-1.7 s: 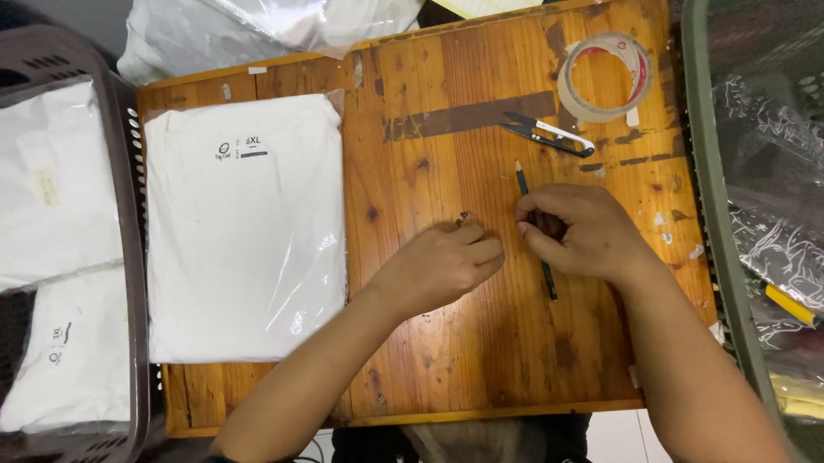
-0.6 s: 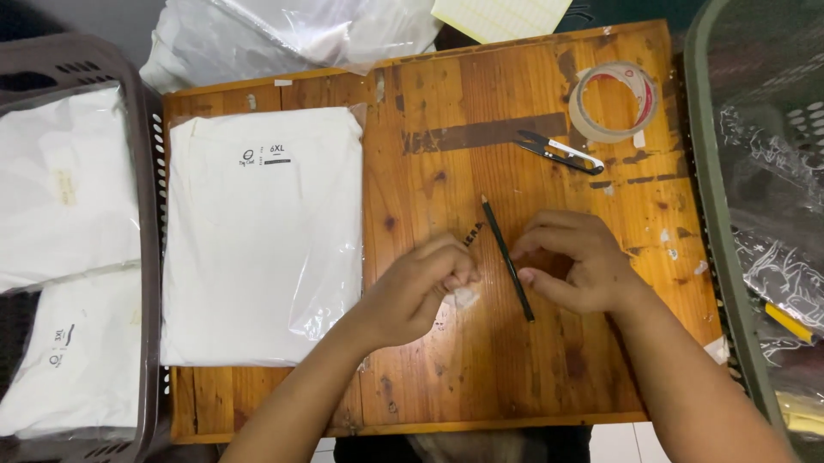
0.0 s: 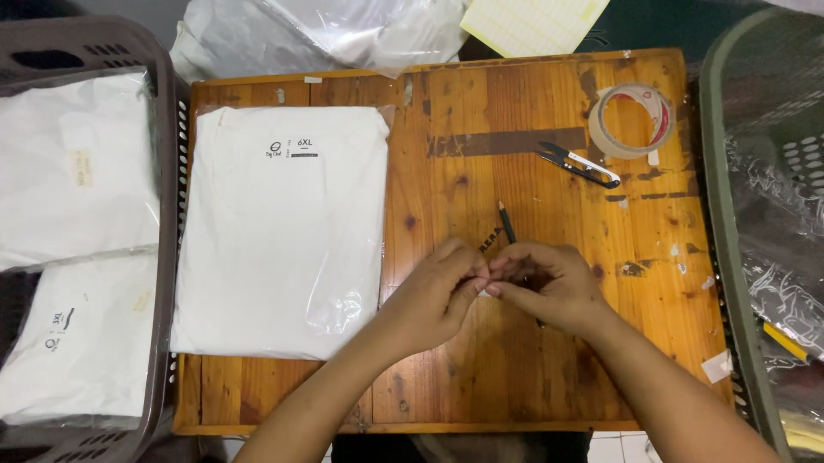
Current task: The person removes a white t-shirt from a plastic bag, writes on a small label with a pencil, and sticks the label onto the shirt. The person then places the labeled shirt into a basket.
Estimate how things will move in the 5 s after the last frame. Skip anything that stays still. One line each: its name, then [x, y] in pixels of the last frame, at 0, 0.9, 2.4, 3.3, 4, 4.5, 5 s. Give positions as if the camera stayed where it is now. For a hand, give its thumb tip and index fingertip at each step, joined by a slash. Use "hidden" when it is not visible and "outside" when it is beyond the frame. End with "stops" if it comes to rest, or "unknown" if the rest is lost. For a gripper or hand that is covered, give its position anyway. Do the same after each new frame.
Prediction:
bagged white t-shirt: [282, 231] [282, 231] [326, 226] [316, 223] [316, 223] [322, 235] [342, 266]
small cream sticker label: [487, 288] [491, 267] [360, 285] [368, 284] [368, 284] [358, 295] [363, 341]
left hand: [483, 282]/[484, 281] [472, 289]/[480, 244] [338, 358]/[293, 302] [358, 343]/[335, 307] [362, 347]/[337, 305] [251, 325]/[217, 293] [213, 285]/[233, 273]
right hand: [489, 290]/[491, 268] [512, 263]/[518, 250] [342, 295]/[362, 267] [378, 258]/[396, 232] [377, 267]/[404, 212] [400, 256]/[418, 207] [388, 275]/[393, 239]

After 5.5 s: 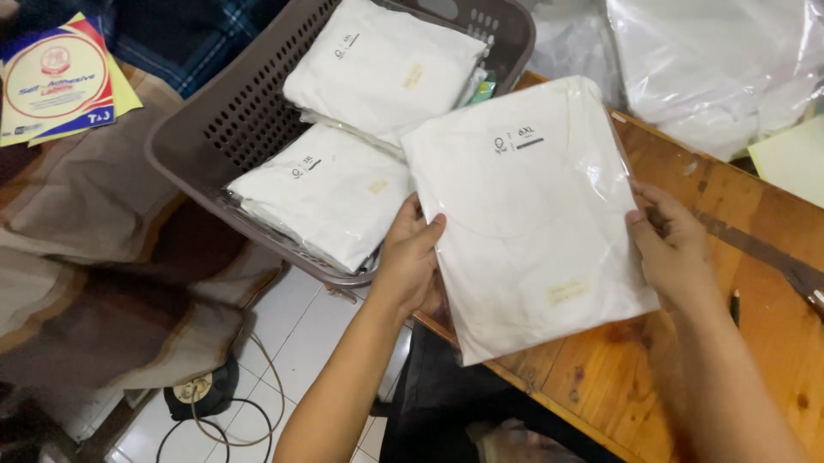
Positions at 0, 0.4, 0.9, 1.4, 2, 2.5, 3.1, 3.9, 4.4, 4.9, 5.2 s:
bagged white t-shirt: [530, 219] [345, 145] [322, 188] [318, 185] [322, 174] [315, 176] stops
small cream sticker label: [568, 291] [411, 179] [386, 181] [365, 183] stops
left hand: [442, 216]/[437, 191] [251, 165]/[214, 148] [349, 236]/[328, 234] [323, 234]/[310, 225] [353, 229]/[346, 234] [428, 150]/[397, 108] [436, 130]/[424, 74] outside outside outside outside
right hand: [634, 213]/[631, 184] [419, 87]/[408, 56] [375, 181]/[391, 171] [384, 203]/[386, 205] [580, 223]/[579, 215] [763, 326]/[799, 285] [786, 323]/outside outside outside outside outside

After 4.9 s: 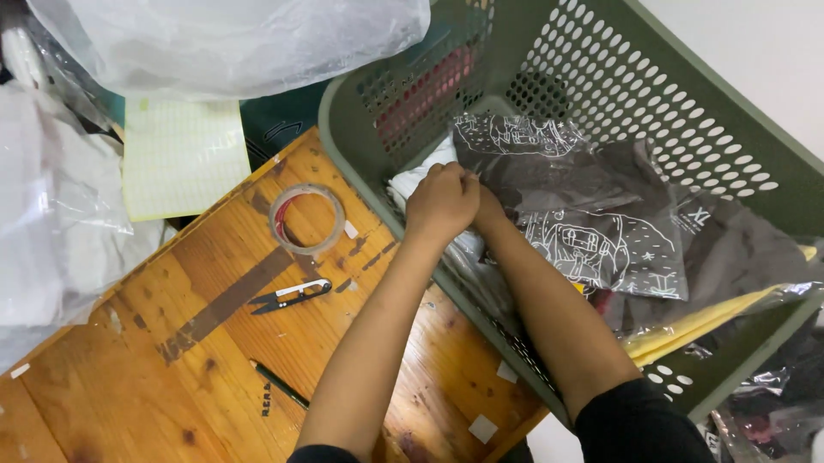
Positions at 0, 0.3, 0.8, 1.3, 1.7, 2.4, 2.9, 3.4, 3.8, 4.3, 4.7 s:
folded white 6XL t-shirt: [418, 183] [423, 186] [455, 189] [476, 145] [465, 152] outside outside outside outside outside outside
clear plastic bag: [418, 183] [423, 186] [455, 189] [476, 145] [465, 152] outside outside outside outside outside outside
left hand: [473, 178]/[464, 179] [477, 181]/[463, 182] [469, 167]/[430, 163] [527, 188]/[446, 125] [470, 200]/[451, 115] outside/[171, 455] outside outside outside outside outside
right hand: [463, 226]/[461, 224] [463, 222]/[465, 219] [470, 187]/[478, 185] [512, 96]/[512, 150] [534, 147]/[503, 127] outside outside outside outside outside outside

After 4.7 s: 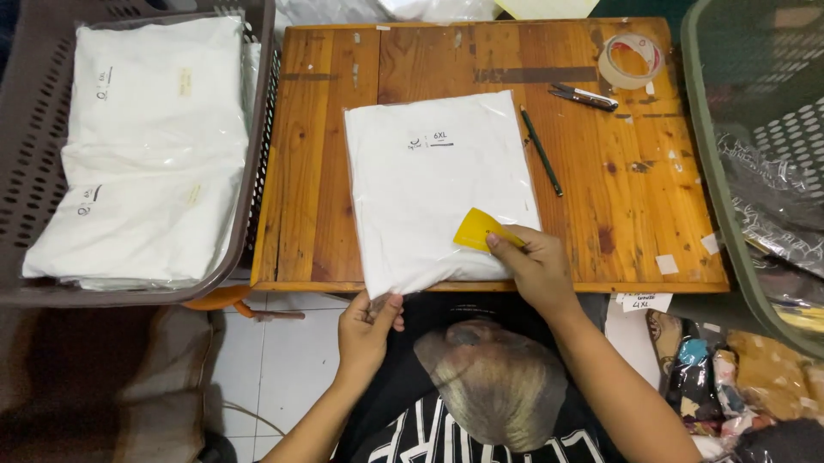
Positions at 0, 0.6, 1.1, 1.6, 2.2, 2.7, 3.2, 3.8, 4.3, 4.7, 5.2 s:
folded white 6XL t-shirt: [442, 190] [440, 190] [441, 195] [433, 196] [433, 194] [435, 195] [436, 195] [437, 195] [442, 195] [444, 194] [462, 203]
clear plastic bag: [442, 190] [440, 190] [441, 195] [433, 196] [433, 194] [435, 195] [436, 195] [437, 195] [442, 195] [444, 199] [462, 208]
handwritten paper tag with yellow back: [484, 233] [515, 210] [667, 302] [642, 341] [649, 315] [638, 302] [631, 298] [641, 297] stops
left hand: [397, 297]/[396, 293] [393, 298]/[393, 298] [387, 303]/[390, 302] [386, 301]/[391, 306] [386, 299]/[393, 305] [388, 298]/[397, 308] [388, 299]/[396, 306] [406, 324]/[407, 317] [392, 318]/[395, 309] [398, 324]/[403, 320] [391, 320]/[396, 328]
right hand: [491, 236]/[498, 258] [528, 215]/[525, 214] [656, 286]/[661, 279] [648, 332]/[640, 323] [674, 325]/[657, 308] [641, 306]/[648, 293] [640, 306]/[651, 289] [619, 322]/[648, 303] [529, 287]/[535, 270] [564, 239]/[559, 227] [565, 272]/[565, 291]

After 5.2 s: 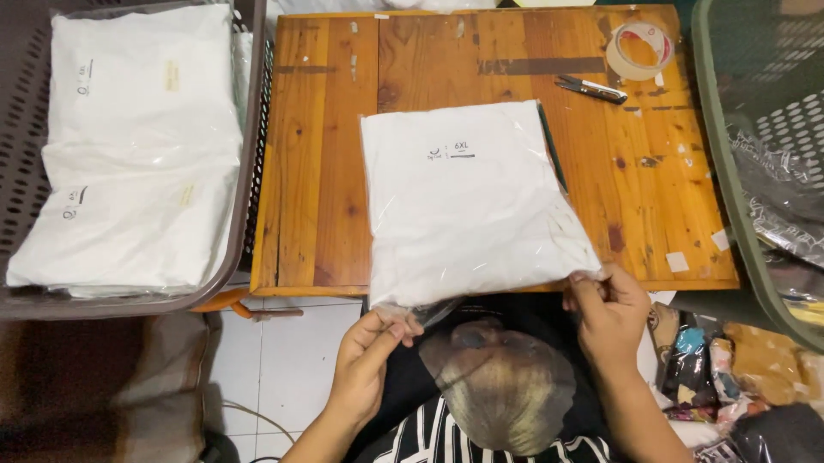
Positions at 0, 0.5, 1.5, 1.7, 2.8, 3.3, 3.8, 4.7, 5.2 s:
folded white 6XL t-shirt: [472, 203] [485, 172] [491, 185] [494, 197] [492, 207] [506, 211] [509, 216] [525, 266] hidden
clear plastic bag: [472, 208] [481, 181] [482, 203] [488, 215] [489, 226] [503, 225] [510, 228] [403, 178] [416, 171]
left hand: [402, 327]/[407, 336] [395, 264]/[396, 267] [443, 291]/[445, 301] [438, 326]/[440, 331] [425, 307]/[432, 298] [479, 341]/[470, 286] [420, 129]/[403, 137] [273, 87]/[280, 97] [331, 109]/[323, 98]
right hand: [579, 273]/[580, 292] [593, 216]/[605, 223] [580, 263]/[580, 273] [596, 308]/[590, 317] [569, 358]/[553, 318] [527, 318]/[539, 257] [527, 321]/[503, 267] [628, 329]/[576, 288] unknown

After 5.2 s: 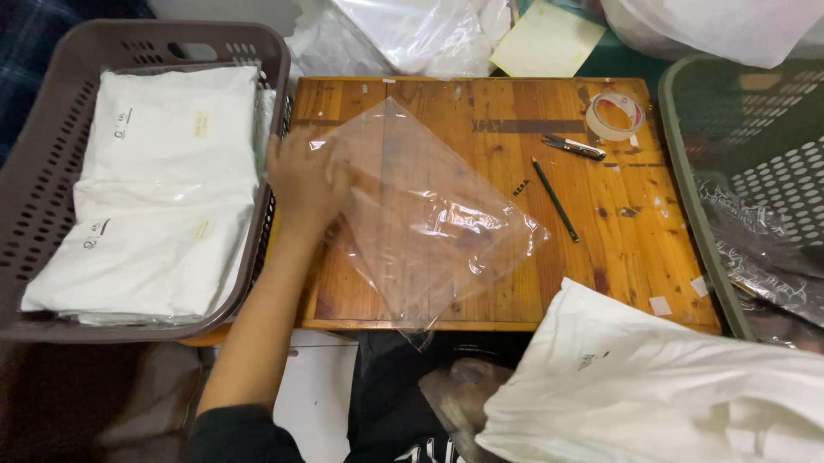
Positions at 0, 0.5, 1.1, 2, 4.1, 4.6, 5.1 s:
dark green pencil: [555, 199] [552, 190] [548, 180] [566, 116] [556, 1] [548, 1] outside
folded white 6XL t-shirt: hidden hidden [426, 225] [429, 196] hidden hidden hidden
clear plastic bag: [418, 216] [443, 234] [414, 233] stops
roll of clear tape: [614, 116] [614, 116] [614, 116] [610, 89] outside hidden hidden
black and white thread snips: [574, 147] [574, 147] [574, 147] hidden outside outside outside
left hand: [345, 160]/[338, 151] [423, 239]/[426, 211] [375, 235]/[328, 208] [378, 222]/[343, 191] unknown

